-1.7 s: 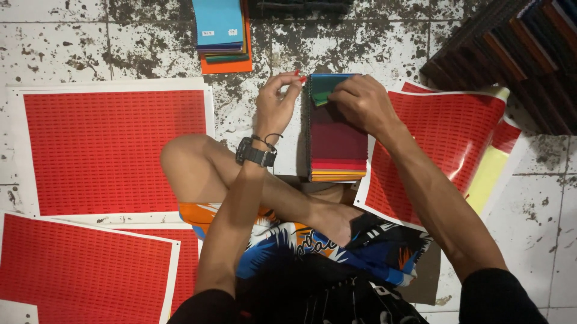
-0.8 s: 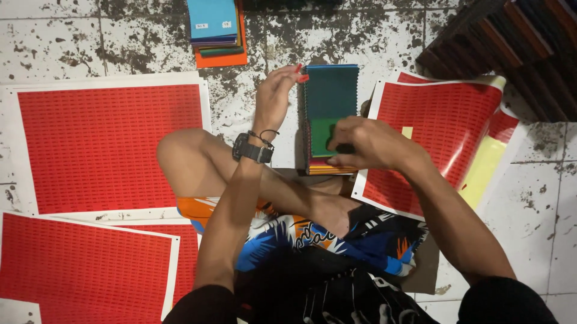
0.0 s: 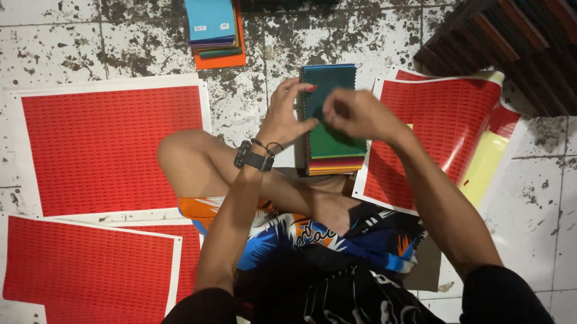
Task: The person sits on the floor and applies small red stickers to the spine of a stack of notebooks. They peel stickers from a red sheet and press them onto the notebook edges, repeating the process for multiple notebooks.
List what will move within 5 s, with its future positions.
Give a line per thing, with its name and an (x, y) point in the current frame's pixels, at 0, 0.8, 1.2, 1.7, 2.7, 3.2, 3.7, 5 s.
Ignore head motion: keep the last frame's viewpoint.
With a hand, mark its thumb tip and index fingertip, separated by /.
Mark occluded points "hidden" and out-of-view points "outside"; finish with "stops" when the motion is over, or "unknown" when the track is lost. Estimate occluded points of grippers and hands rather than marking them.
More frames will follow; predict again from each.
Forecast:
left hand: (315, 122)/(312, 87) (296, 98)/(293, 71) (292, 101)/(305, 85) (293, 98)/(310, 81) (296, 92)/(300, 56) (292, 92)/(295, 63) (289, 92)/(307, 85) (295, 81)/(299, 58)
right hand: (327, 125)/(326, 115) (320, 80)/(319, 82) (318, 81)/(318, 85) (321, 75)/(323, 68) (317, 86)/(315, 80) (322, 84)/(320, 85) (319, 82)/(319, 86) (316, 94)/(314, 92)

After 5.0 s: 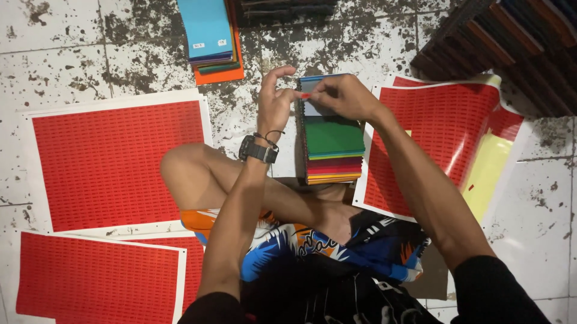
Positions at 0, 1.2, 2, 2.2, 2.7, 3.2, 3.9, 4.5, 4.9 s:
left hand: (291, 92)/(294, 69) (286, 108)/(301, 87) (289, 92)/(294, 66) (292, 93)/(299, 67) (291, 104)/(305, 94) (294, 106)/(305, 96) (298, 125)/(308, 125) (294, 123)/(313, 122) (295, 130)/(316, 130)
right hand: (313, 103)/(310, 102) (317, 81)/(323, 86) (314, 97)/(312, 99) (314, 97)/(312, 99) (312, 93)/(315, 97) (322, 94)/(322, 89) (329, 106)/(322, 81) (332, 114)/(311, 77) (327, 107)/(318, 84)

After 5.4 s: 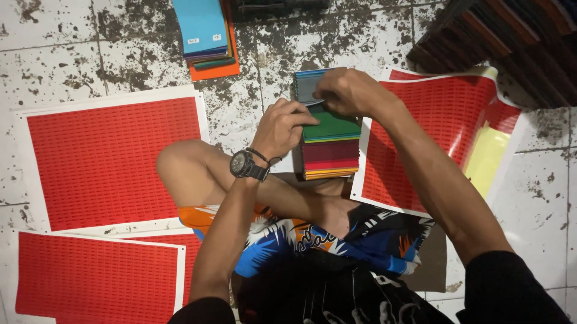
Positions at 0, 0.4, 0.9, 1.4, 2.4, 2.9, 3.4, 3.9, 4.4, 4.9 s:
partly peeled red sticker sheet: (434, 142) (434, 142) (434, 142) (434, 142) (434, 142) (442, 140) (432, 137) (433, 134) (448, 135) (451, 134)
left hand: (294, 124)/(315, 126) (296, 126)/(314, 128) (297, 123)/(315, 127) (295, 114)/(311, 113) (402, 138)/(416, 132) (456, 198)/(461, 175) (440, 184)/(434, 162) (423, 186)/(446, 178) (457, 188)/(458, 182) (442, 192)/(473, 165)
right hand: (323, 104)/(321, 98) (321, 112)/(324, 109) (328, 116)/(322, 120) (331, 107)/(326, 108) (431, 145)/(433, 129) (475, 200)/(475, 187) (449, 189)/(450, 185) (445, 187)/(447, 186) (459, 198)/(465, 187) (448, 182)/(452, 183)

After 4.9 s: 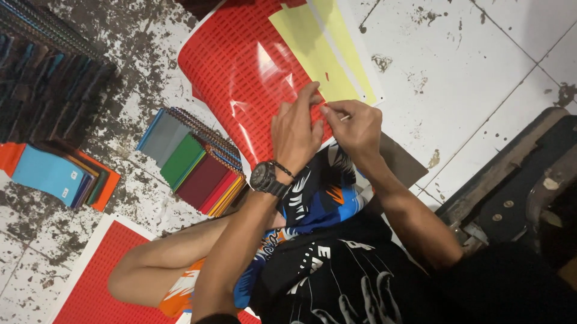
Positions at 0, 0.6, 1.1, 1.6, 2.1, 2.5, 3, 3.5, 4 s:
small red sticker: hidden hidden hidden hidden hidden hidden (184, 134) (138, 176) (160, 146)
small red sticker: hidden hidden hidden hidden hidden hidden (145, 122) (85, 174) hidden
left hand: (320, 125)/(317, 84) (319, 108)/(297, 74) (315, 116)/(300, 69) (315, 106)/(282, 70) (307, 120)/(297, 72) (316, 107)/(265, 69) (169, 150)/(182, 134) (92, 187)/(134, 171) (148, 178)/(149, 165)
right hand: (323, 108)/(327, 105) (330, 108)/(329, 96) (320, 103)/(325, 99) (323, 102)/(328, 88) (315, 103)/(323, 96) (325, 102)/(327, 96) (222, 118)/(207, 103) (148, 173)/(149, 170) (166, 147)/(167, 145)

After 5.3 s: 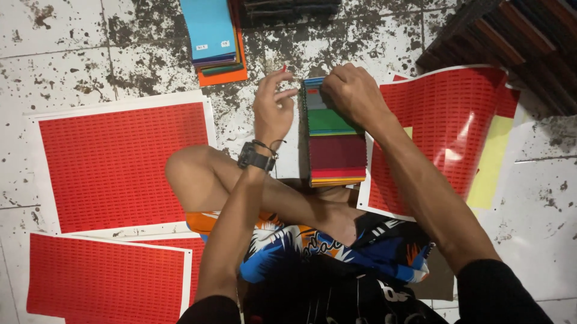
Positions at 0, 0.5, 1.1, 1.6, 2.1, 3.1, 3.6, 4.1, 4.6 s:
small red sticker: (283, 68) hidden hidden hidden hidden (316, 92) (315, 91) (313, 91) hidden
left hand: (284, 99)/(291, 74) (291, 104)/(295, 71) (290, 105)/(291, 75) (292, 102)/(306, 97) (293, 106)/(303, 85) (289, 99)/(300, 80) (295, 99)/(308, 94) stops
right hand: (323, 90)/(330, 92) (326, 116)/(321, 109) (321, 100)/(320, 101) (317, 98)/(320, 100) (316, 85)/(326, 88) (322, 94)/(321, 98) (316, 94)/(318, 97) (322, 92)/(330, 87) (319, 88)/(325, 86)

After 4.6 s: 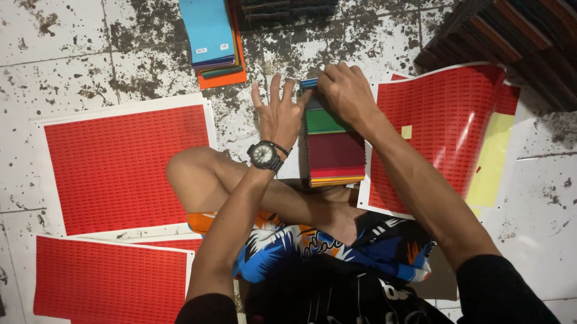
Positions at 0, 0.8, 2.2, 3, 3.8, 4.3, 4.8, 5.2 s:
left hand: (295, 103)/(306, 97) (293, 95)/(291, 64) (293, 105)/(310, 91) (299, 107)/(316, 96) (303, 122)/(306, 91) (334, 142)/(324, 116) (323, 130)/(323, 122) (314, 116)/(318, 112)
right hand: (318, 88)/(323, 86) (314, 100)/(313, 98) (319, 93)/(323, 88) (333, 110)/(330, 94) (334, 103)/(331, 96) (335, 112)/(328, 93) (334, 111)/(326, 92) (335, 117)/(335, 111)

